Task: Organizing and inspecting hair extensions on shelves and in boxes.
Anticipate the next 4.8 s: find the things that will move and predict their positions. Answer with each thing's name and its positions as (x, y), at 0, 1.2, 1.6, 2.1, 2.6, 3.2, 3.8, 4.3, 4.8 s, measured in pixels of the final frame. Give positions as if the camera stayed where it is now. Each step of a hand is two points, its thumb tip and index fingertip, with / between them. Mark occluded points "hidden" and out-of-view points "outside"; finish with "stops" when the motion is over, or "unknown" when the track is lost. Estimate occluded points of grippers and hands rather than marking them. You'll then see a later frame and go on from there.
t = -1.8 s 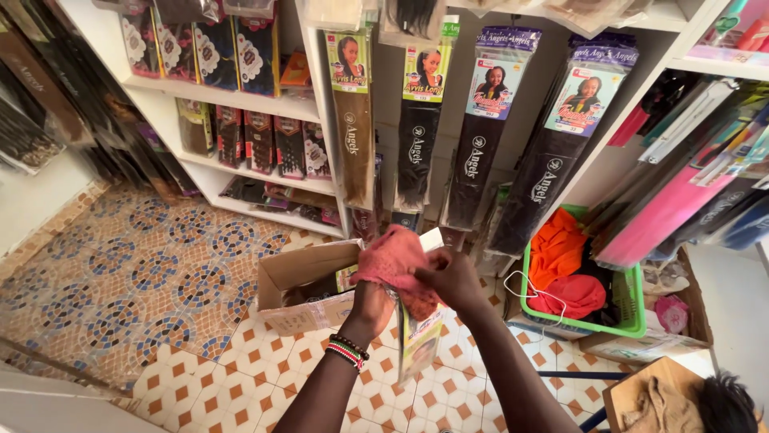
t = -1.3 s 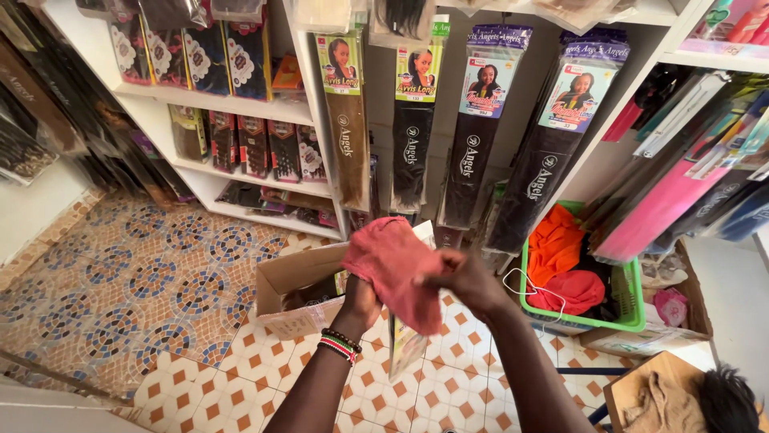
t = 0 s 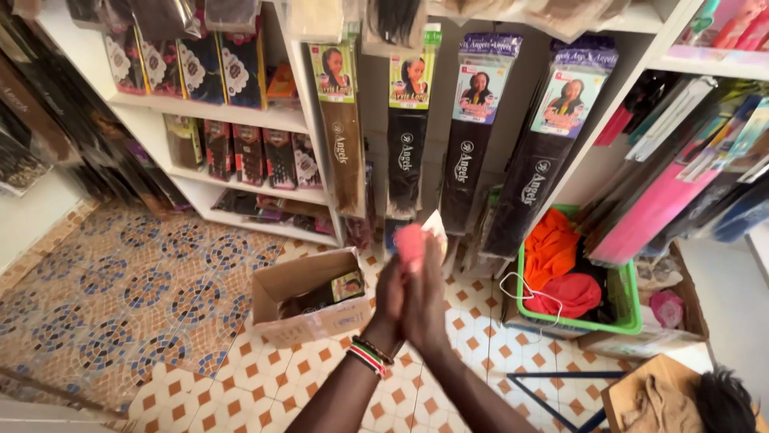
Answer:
pinkish-red cloth: (410, 244) (373, 250) (406, 256) (426, 257) (384, 260) (404, 240) (404, 242) (419, 250) (365, 266)
Angels hair extension pack with yellow-green label: (434, 238) (426, 277) (429, 286) (396, 277) (368, 267) (382, 268) (424, 272) (407, 269) (428, 307)
left hand: (410, 252)/(430, 242) (356, 277)/(388, 260) (353, 276)/(390, 263) (406, 292)/(426, 280) (370, 280)/(397, 266) (397, 288)/(421, 277) (392, 249)/(346, 233) (338, 246)/(355, 229) (374, 262)/(394, 238)
right hand: (424, 261)/(446, 229) (384, 276)/(391, 243) (406, 272)/(414, 249) (425, 249)/(430, 246) (389, 282)/(400, 255) (414, 248)/(421, 226) (400, 252)/(408, 249) (400, 262)/(400, 240) (373, 282)/(400, 236)

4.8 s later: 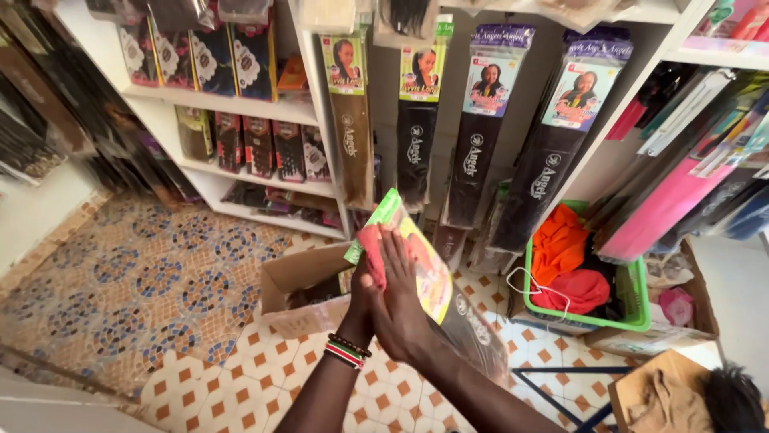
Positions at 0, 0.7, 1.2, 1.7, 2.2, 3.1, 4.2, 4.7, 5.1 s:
pinkish-red cloth: (373, 253) (375, 241) (433, 216) (439, 240) (375, 250) (410, 256) (402, 256) (390, 259) (376, 266)
Angels hair extension pack with yellow-green label: (435, 295) (436, 303) (431, 281) (407, 263) (422, 264) (421, 271) (446, 282) (379, 266) (384, 262)
left hand: (381, 249)/(402, 226) (368, 254)/(389, 221) (365, 235)/(390, 226) (354, 230)/(387, 221) (361, 260)/(387, 241) (330, 263)/(374, 251) (358, 257)/(395, 237) (381, 273)/(412, 257) (355, 274)/(391, 249)
right hand: (380, 268)/(408, 223) (374, 258)/(389, 218) (403, 239)/(417, 209) (435, 239)/(423, 256) (389, 266)/(402, 231) (391, 273)/(392, 243) (405, 277)/(411, 245) (407, 266)/(416, 238) (390, 287)/(401, 244)

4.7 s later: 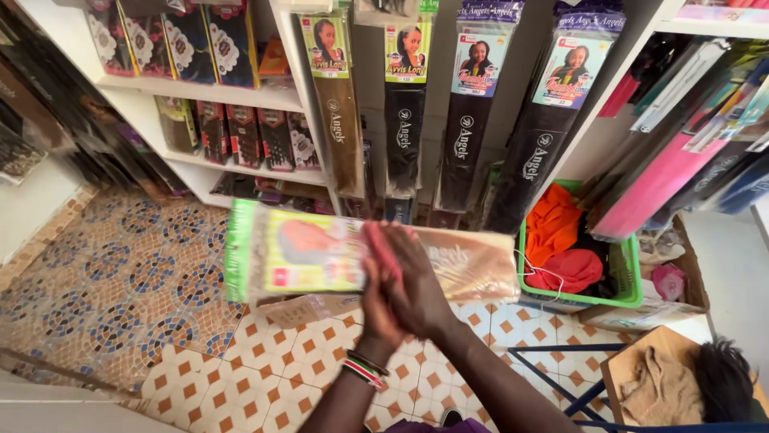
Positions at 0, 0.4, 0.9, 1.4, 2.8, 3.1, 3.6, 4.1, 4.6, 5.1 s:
pinkish-red cloth: (382, 250) (368, 257) (441, 249) (410, 245) (385, 264) (400, 244) (386, 263) (438, 254) (434, 263) (455, 259)
Angels hair extension pack with yellow-green label: (373, 257) (377, 254) (351, 247) (375, 256) (358, 264) (344, 258) (356, 258) (357, 257) (368, 265) (372, 261)
left hand: (373, 264)/(406, 247) (348, 266)/(384, 240) (346, 254)/(392, 236) (368, 265)/(411, 256) (359, 281)/(379, 262) (360, 264)/(380, 248) (368, 281)/(381, 269) (352, 282)/(373, 247) (374, 290)/(381, 287) (372, 286)/(383, 275)
right hand: (400, 257)/(408, 228) (383, 279)/(393, 234) (424, 243)/(432, 216) (408, 261)/(415, 234) (387, 292)/(394, 248) (402, 242)/(410, 218) (380, 283)/(393, 243) (433, 246)/(426, 234) (430, 239)/(428, 242) (454, 238)/(446, 238)

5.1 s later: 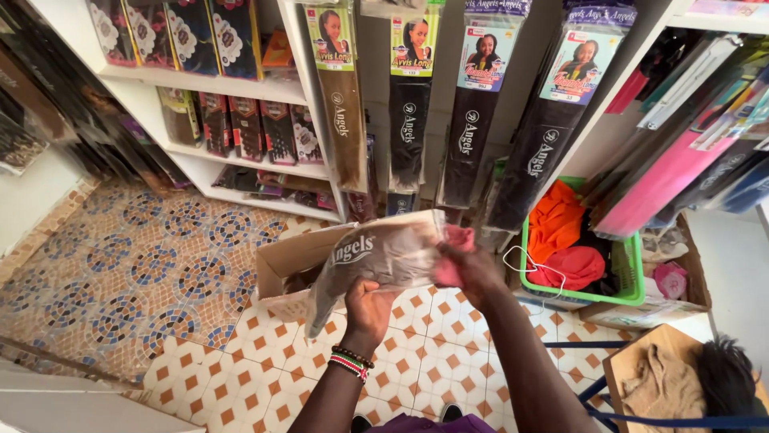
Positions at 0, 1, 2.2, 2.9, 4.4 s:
pinkish-red cloth: (453, 253) (420, 252) (421, 224) (429, 266) (663, 400)
Angels hair extension pack with yellow-green label: (370, 255) (386, 246) (412, 284) (468, 247) (658, 354)
left hand: (370, 280)/(381, 269) (367, 233)/(400, 221) (369, 243)/(405, 234) (427, 248)/(463, 248) (653, 333)/(658, 340)
right hand: (452, 231)/(445, 231) (435, 248)/(422, 240) (398, 254)/(407, 223) (450, 284)/(459, 256) (664, 386)/(667, 390)

